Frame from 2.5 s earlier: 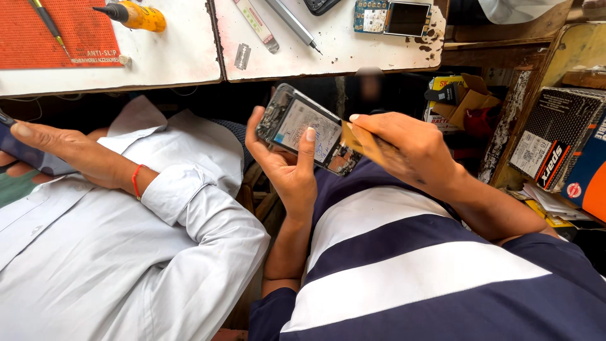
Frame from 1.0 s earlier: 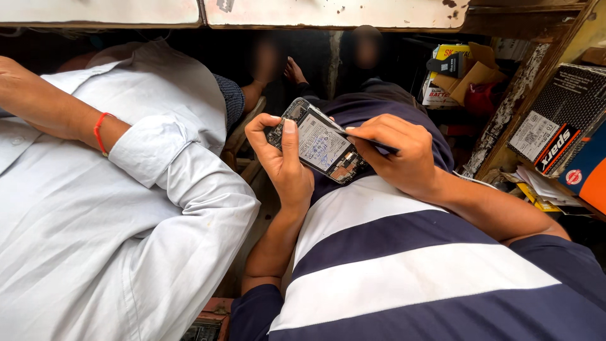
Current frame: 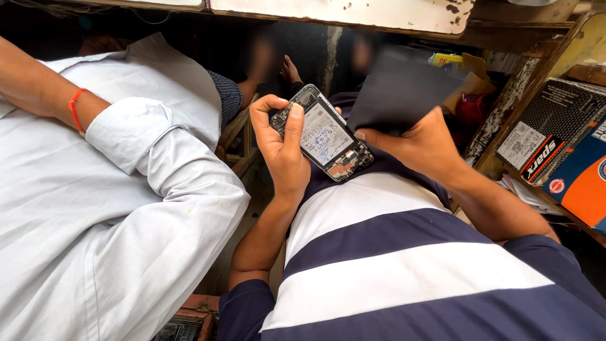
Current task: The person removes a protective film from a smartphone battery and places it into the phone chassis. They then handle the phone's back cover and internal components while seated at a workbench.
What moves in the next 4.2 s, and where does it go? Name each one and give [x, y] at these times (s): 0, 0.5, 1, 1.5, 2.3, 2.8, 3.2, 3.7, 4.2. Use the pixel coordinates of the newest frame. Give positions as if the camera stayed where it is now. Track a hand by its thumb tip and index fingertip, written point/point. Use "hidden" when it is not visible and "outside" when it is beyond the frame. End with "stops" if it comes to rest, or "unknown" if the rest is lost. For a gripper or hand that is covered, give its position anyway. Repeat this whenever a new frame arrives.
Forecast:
opened smartphone chassis: [321, 134] [320, 132] [321, 133] [326, 133] [336, 158] [338, 177] [345, 191] [343, 176] [344, 158]
phone battery with white label: [322, 134] [321, 132] [322, 132] [327, 132] [342, 166] hidden hidden hidden hidden
black and yellow plastic pry card: [405, 90] [412, 104] [406, 92] [406, 82] [462, 197] [455, 237] [453, 248] [453, 242] [466, 202]
left hand: [297, 111]/[285, 105] [293, 107]/[282, 102] [297, 108]/[285, 101] [302, 109]/[289, 103] [321, 155]/[310, 147] [330, 179]/[320, 171] [336, 195]/[324, 187] [344, 179]/[319, 171] [351, 165]/[330, 154]
right hand: [361, 136]/[364, 124] [354, 129]/[357, 123] [349, 124]/[353, 118] [348, 121]/[354, 114] [383, 165]/[368, 142] [382, 182]/[373, 169] [381, 190]/[377, 185] [379, 188]/[376, 166] [401, 177]/[383, 148]

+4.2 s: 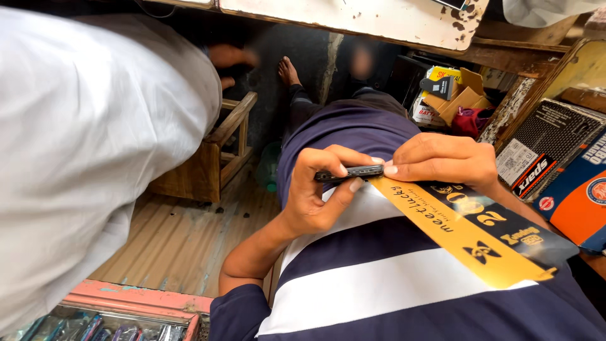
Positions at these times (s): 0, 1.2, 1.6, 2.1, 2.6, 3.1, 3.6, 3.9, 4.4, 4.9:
opened smartphone chassis: [352, 173] [357, 166] [357, 160] [358, 158] [349, 154] [349, 145] [356, 143] [356, 139] [342, 121] [295, 144]
phone battery with white label: hidden hidden [359, 169] [358, 169] [349, 157] [350, 147] [357, 145] [356, 141] [344, 119] [295, 137]
black and yellow plastic pry card: [471, 229] [452, 200] [438, 164] [425, 151] [403, 114] [408, 88] [413, 98] [408, 90] [375, 49] [315, 72]
left hand: [357, 181]/[339, 168] [338, 180]/[349, 163] [338, 170]/[349, 153] [335, 158]/[350, 144] [323, 140]/[339, 129] [312, 126]/[347, 95] [314, 124]/[373, 117] [315, 116]/[372, 112] [305, 82]/[369, 95] [257, 103]/[316, 108]
right hand: [408, 198]/[392, 168] [405, 192]/[398, 160] [391, 165]/[394, 148] [402, 153]/[404, 135] [384, 142]/[383, 122] [382, 127]/[381, 114] [394, 119]/[395, 102] [390, 114]/[388, 98] [382, 84]/[383, 73] [335, 86]/[327, 77]

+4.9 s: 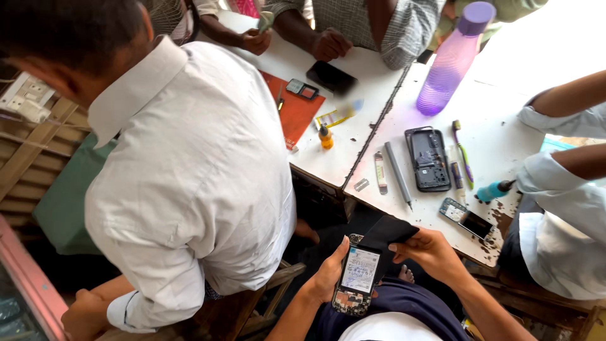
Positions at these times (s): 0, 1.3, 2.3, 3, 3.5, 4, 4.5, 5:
opened smartphone chassis: [358, 276] [335, 264] [335, 262] [338, 256] [339, 259] stops
phone battery with white label: [360, 270] [335, 257] [335, 254] [339, 248] [341, 250] stops
black and yellow plastic pry card: [386, 235] [335, 214] [336, 213] [339, 206] [344, 209] stops
left hand: [345, 237]/[380, 257] [315, 228]/[352, 240] [315, 226]/[351, 238] [320, 220]/[356, 232] [322, 221]/[357, 236] [322, 222]/[357, 236] stops
right hand: [397, 249]/[392, 242] [370, 176]/[371, 165] [456, 210]/[410, 188] [375, 191]/[368, 183] [365, 200]/[358, 183] [363, 202]/[355, 189] [368, 197]/[365, 182] [420, 127]/[429, 92]

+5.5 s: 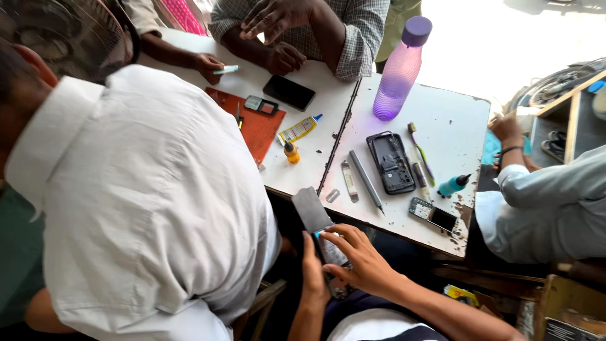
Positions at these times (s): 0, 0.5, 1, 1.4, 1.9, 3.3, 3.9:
opened smartphone chassis: [333, 260] [346, 254] [347, 266] [347, 268] [349, 268] [349, 273] [349, 275]
phone battery with white label: [332, 250] [344, 243] [348, 253] [350, 257] [354, 256] [358, 260] [357, 262]
black and yellow plastic pry card: [311, 210] [326, 208] [334, 215] [338, 221] [342, 222] [345, 227] [341, 251]
left hand: [303, 236]/[331, 234] [323, 233]/[339, 230] [335, 242]/[331, 223] [340, 245]/[337, 226] [343, 246]/[339, 225] [342, 248]/[343, 230] [356, 263]/[339, 230]
right hand: [326, 270]/[322, 232] [343, 263]/[344, 239] [347, 271]/[341, 234] [350, 271]/[346, 238] [355, 271]/[352, 238] [358, 273]/[358, 245] [356, 271]/[354, 243]

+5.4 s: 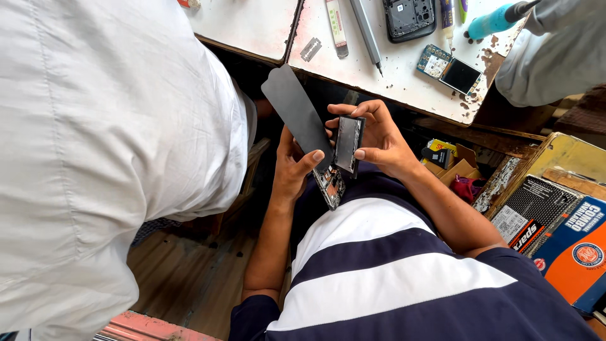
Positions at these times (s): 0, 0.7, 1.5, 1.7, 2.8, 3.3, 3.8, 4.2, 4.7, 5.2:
opened smartphone chassis: [322, 175] [324, 169] [326, 169] [325, 171] [300, 174] [296, 173] [289, 176] [289, 177] [291, 179] [319, 171]
phone battery with white label: [348, 144] [360, 137] [367, 134] [367, 134] [383, 106] [358, 66] [341, 37] [337, 39] [329, 31] [328, 32]
black and yellow plastic pry card: [297, 116] [290, 113] [286, 111] [285, 112] [262, 124] [260, 120] [259, 125] [260, 126] [263, 124] [318, 106]
left hand: [323, 153]/[313, 120] [321, 149]/[310, 119] [314, 147]/[309, 116] [314, 147]/[307, 117] [286, 153]/[285, 129] [279, 153]/[277, 124] [274, 156]/[274, 128] [273, 157]/[273, 128] [274, 156]/[278, 127] [315, 152]/[306, 102]
right hand: [356, 154]/[356, 113] [370, 146]/[371, 104] [380, 142]/[381, 100] [380, 142]/[381, 100] [393, 106]/[387, 75] [348, 92]/[374, 37] [331, 69]/outside [323, 68]/[342, 7] [330, 61]/[345, 7] [335, 106]/[336, 70]

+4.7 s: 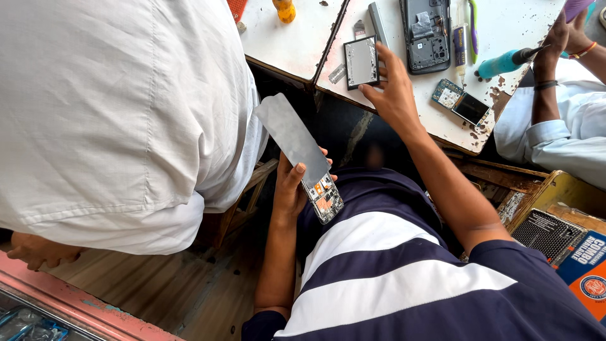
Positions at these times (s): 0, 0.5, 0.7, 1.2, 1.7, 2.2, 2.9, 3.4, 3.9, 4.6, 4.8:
opened smartphone chassis: [315, 188] [343, 183] [329, 169] [322, 162] [334, 160] [338, 159] [321, 162] [337, 153] [411, 159] [409, 165] [399, 159]
black and yellow plastic pry card: [292, 138] [344, 128] [389, 87] [378, 68] stops
left hand: [304, 164]/[308, 141] [343, 163]/[335, 121] [315, 158]/[324, 119] [296, 149]/[318, 115] [313, 145]/[333, 112] [318, 144]/[337, 112] [293, 142]/[323, 111] [311, 190]/[288, 122] [359, 187]/[358, 146] [388, 187]/[389, 156] [389, 181]/[386, 151]
right hand: [360, 88]/[379, 44] [362, 126]/[367, 96] [402, 96]/[422, 69] [360, 159]/[361, 150] [352, 174]/[354, 162] [352, 177]/[355, 168] [407, 156]/[405, 156] [393, 163]/[381, 145] [463, 139]/[464, 112] [445, 129]/[437, 112] [431, 134]/[443, 119]

